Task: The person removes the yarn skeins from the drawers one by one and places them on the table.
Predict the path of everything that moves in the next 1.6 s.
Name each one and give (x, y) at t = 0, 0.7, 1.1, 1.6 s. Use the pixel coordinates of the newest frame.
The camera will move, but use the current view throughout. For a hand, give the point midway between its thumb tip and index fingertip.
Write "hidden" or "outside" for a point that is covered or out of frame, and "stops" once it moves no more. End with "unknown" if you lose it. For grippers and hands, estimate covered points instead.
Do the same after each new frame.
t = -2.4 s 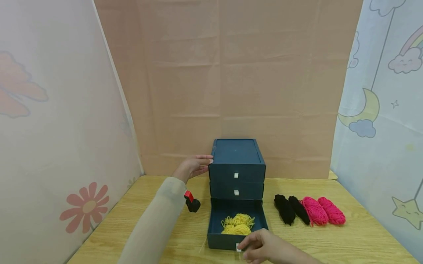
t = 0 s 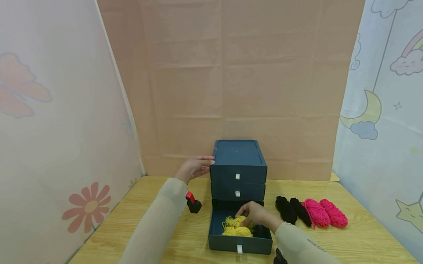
small frizzy yellow yarn skein: (240, 222) (243, 210) (260, 192) (282, 200)
right hand: (242, 225) (247, 210) (267, 195) (286, 199)

